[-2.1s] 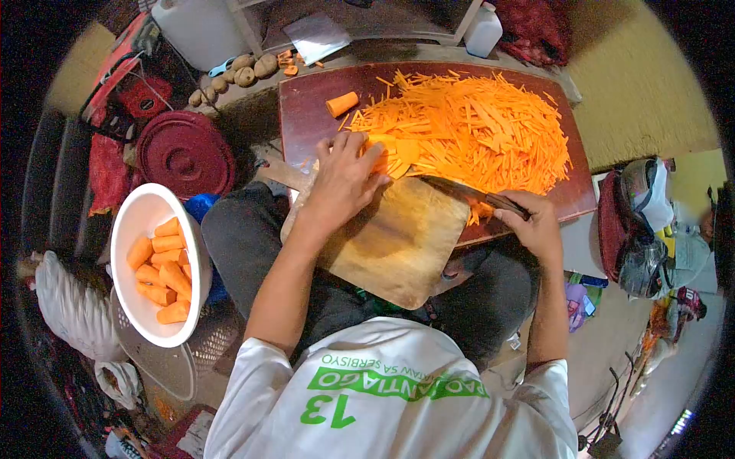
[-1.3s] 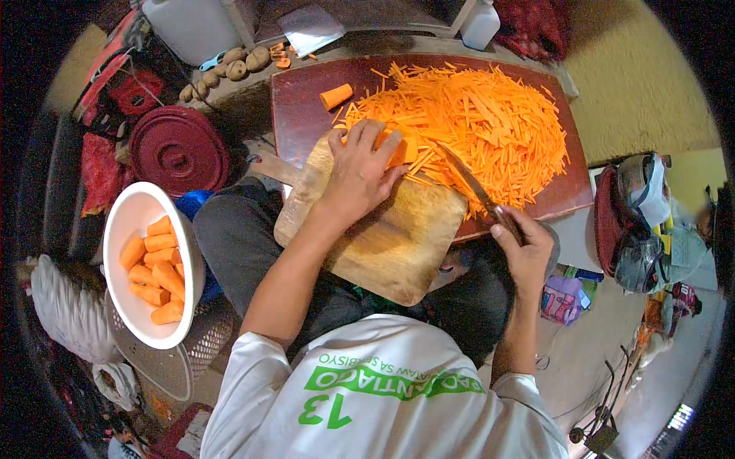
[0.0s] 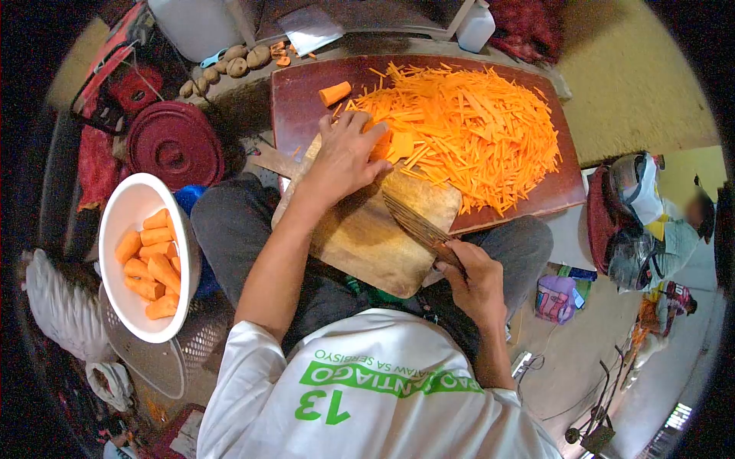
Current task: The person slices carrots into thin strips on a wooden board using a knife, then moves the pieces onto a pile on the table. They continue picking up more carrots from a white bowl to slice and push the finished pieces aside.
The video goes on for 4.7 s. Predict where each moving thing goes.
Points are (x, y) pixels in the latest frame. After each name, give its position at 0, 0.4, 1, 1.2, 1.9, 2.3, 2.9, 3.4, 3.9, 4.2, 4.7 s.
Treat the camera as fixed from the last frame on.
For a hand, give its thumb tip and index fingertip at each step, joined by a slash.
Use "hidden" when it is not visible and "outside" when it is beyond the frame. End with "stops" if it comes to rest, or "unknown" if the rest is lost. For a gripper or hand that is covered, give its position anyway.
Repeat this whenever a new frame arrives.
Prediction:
kitchen knife with patterned blade: (427, 235) (425, 226) (428, 215) (426, 220) (405, 242) (400, 252) (387, 236) (387, 238) (383, 239) (388, 245) (374, 232)
stack of carrot slices: (378, 141) (372, 133) (357, 151) (377, 215) (373, 221) (371, 215) (376, 216) (376, 221) (373, 218) stops
left hand: (386, 163)/(384, 127) (381, 148)/(375, 122) (371, 173)/(359, 145) (367, 233)/(378, 215) (369, 248)/(378, 222) (365, 242)/(374, 223) (367, 242)/(376, 222) (367, 241)/(375, 223) (364, 243)/(374, 223) (361, 244)/(370, 226) (362, 242)/(364, 231)
right hand: (445, 267)/(448, 245) (447, 255)/(447, 234) (447, 249)/(447, 234) (446, 253)/(444, 235) (427, 279)/(427, 251) (414, 297)/(417, 264) (402, 269)/(403, 246) (400, 279)/(402, 255) (395, 267)/(397, 241) (398, 274)/(397, 248) (389, 264)/(388, 239)

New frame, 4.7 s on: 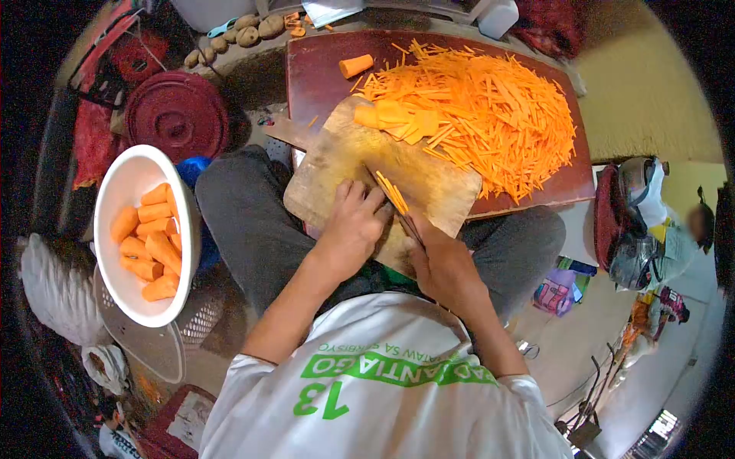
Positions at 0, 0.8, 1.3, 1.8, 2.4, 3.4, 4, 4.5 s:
kitchen knife with patterned blade: (397, 211) (402, 217) (406, 230) (398, 220) (403, 228) (399, 217) (419, 217) (450, 186)
left hand: (382, 221)/(384, 210) (383, 222)/(384, 209) (381, 220)/(384, 207) (380, 220)/(381, 206) (374, 227)/(378, 208) (371, 233)/(375, 209) (373, 216)/(377, 201) (371, 203)/(372, 197)
right hand: (411, 246)/(411, 220) (417, 258)/(416, 234) (420, 266)/(419, 243) (413, 252)/(411, 230) (415, 259)/(412, 236) (412, 244)/(409, 223) (436, 251)/(431, 228) (476, 212)/(471, 195)

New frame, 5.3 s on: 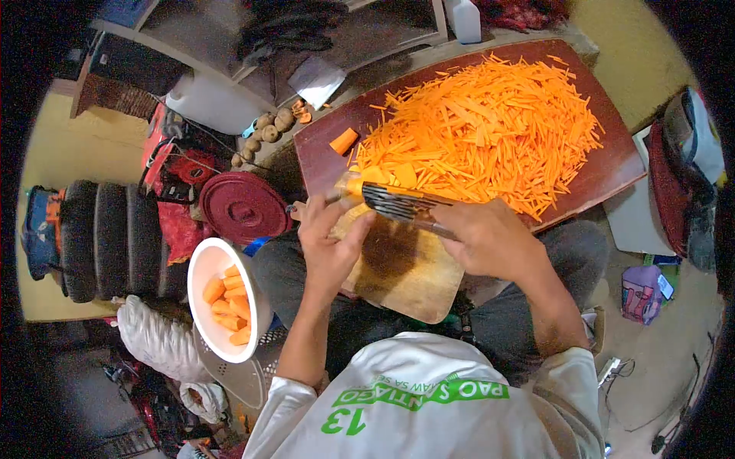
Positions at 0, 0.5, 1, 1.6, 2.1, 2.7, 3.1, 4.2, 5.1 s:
kitchen knife with patterned blade: (413, 209) (428, 236) (412, 252) (402, 254) (406, 260) (411, 256) (415, 252) (407, 267) (381, 240)
stack of carrot slices: hidden hidden hidden (381, 180) (387, 175) (381, 176) (344, 189) (385, 241) (386, 241)
left hand: (370, 219)/(357, 200) (391, 182)/(382, 159) (384, 198)/(366, 166) (391, 194)/(379, 164) (399, 193)/(388, 162) (395, 194)/(377, 166) (354, 200)/(336, 179) (384, 257)/(387, 243) (380, 255)/(382, 243)
right hand: (445, 240)/(437, 216) (458, 264)/(459, 254) (443, 274)/(442, 261) (442, 277)/(424, 256) (447, 277)/(435, 255) (449, 273)/(437, 252) (434, 269)/(435, 246) (426, 298)/(422, 267) (406, 269)/(401, 241)

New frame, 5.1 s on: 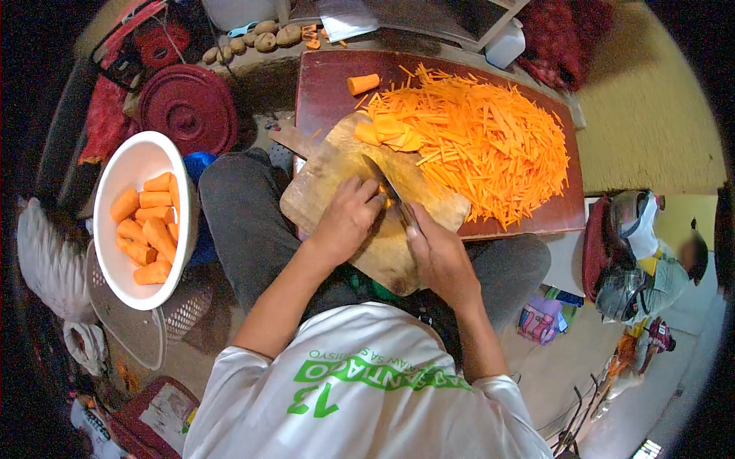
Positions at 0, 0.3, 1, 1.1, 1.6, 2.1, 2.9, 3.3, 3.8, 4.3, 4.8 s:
kitchen knife with patterned blade: (393, 196) (394, 203) (388, 199) (379, 186) (387, 202) (378, 190) (383, 208) (442, 193) (457, 212) (430, 229) (432, 228)
stack of carrot slices: hidden hidden hidden hidden hidden hidden hidden hidden (407, 134) (425, 138) (396, 134)
left hand: (374, 212)/(380, 199) (370, 211)/(378, 196) (365, 209)/(373, 195) (365, 211)/(373, 196) (362, 208)/(369, 193) (362, 210)/(370, 194) (343, 202)/(350, 184) (348, 205)/(355, 190) (373, 177)/(374, 165) (418, 147)/(429, 133) (396, 149)/(392, 124)
right hand: (414, 234)/(413, 204) (412, 239)/(411, 210) (406, 235)/(404, 211) (403, 224)/(402, 200) (406, 226)/(406, 202) (398, 226)/(397, 203) (406, 239)/(405, 215) (460, 217)/(460, 196) (470, 240)/(474, 215) (448, 261)/(448, 239) (456, 256)/(452, 234)

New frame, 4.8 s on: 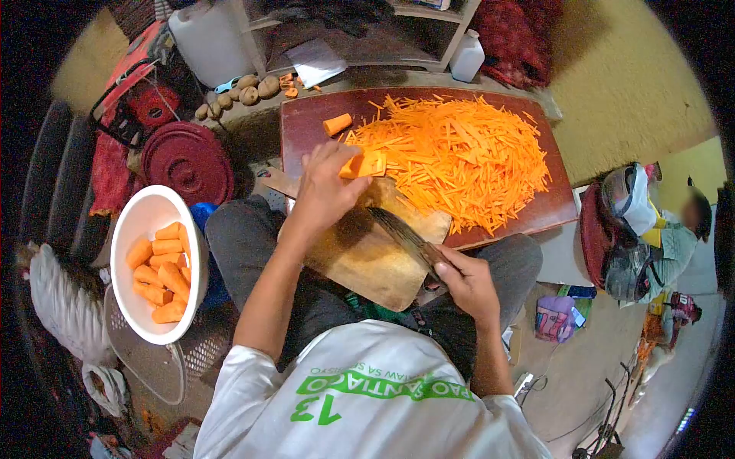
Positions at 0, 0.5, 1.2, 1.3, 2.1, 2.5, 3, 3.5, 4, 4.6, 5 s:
kitchen knife with patterned blade: (411, 243) (398, 246) (376, 225) (381, 233) (366, 220) (359, 213) (358, 215) (361, 220) (358, 224) (367, 232) (363, 229)
stack of carrot slices: (364, 165) (370, 228) stops
left hand: (367, 178)/(360, 157) (372, 243)/(369, 228) (361, 248)/(368, 234) (362, 247)/(367, 234) (360, 247)/(366, 237) (361, 246)/(363, 238) (360, 248)/(363, 238) (357, 251)/(359, 243) (358, 252)/(358, 243) stops
right hand: (437, 265)/(431, 246) (414, 277)/(412, 255) (399, 254)/(396, 235) (397, 258)/(395, 237) (388, 245)/(386, 226) (380, 236)/(378, 217) (380, 240)/(378, 220) (383, 243)/(382, 224) (381, 250)/(380, 230) stops

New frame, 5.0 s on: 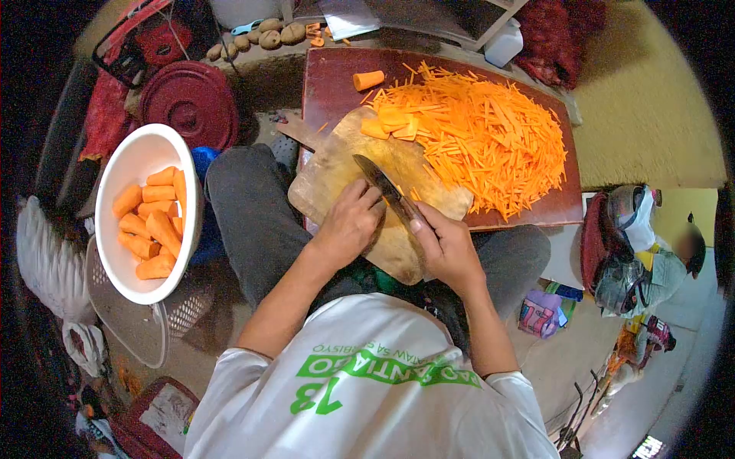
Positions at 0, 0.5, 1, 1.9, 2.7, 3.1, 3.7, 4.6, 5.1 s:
kitchen knife with patterned blade: (392, 194) (418, 191) (403, 223) (409, 245) (462, 185) (448, 190) (460, 179) (513, 167) (527, 162)
left hand: (373, 222)/(379, 208) (370, 214)/(377, 201) (374, 195)/(368, 182) (404, 180)/(409, 160) (387, 174)/(384, 165) (426, 194)/(422, 175) (448, 174)/(439, 165) (519, 134)/(511, 95) (536, 130)/(526, 104)
right hand: (411, 222)/(410, 201) (435, 216)/(430, 200) (419, 268)/(424, 235) (418, 279)/(419, 254) (471, 213)/(478, 192) (458, 227)/(467, 202) (462, 214)/(476, 203) (506, 192)/(517, 181) (523, 189)/(533, 178)

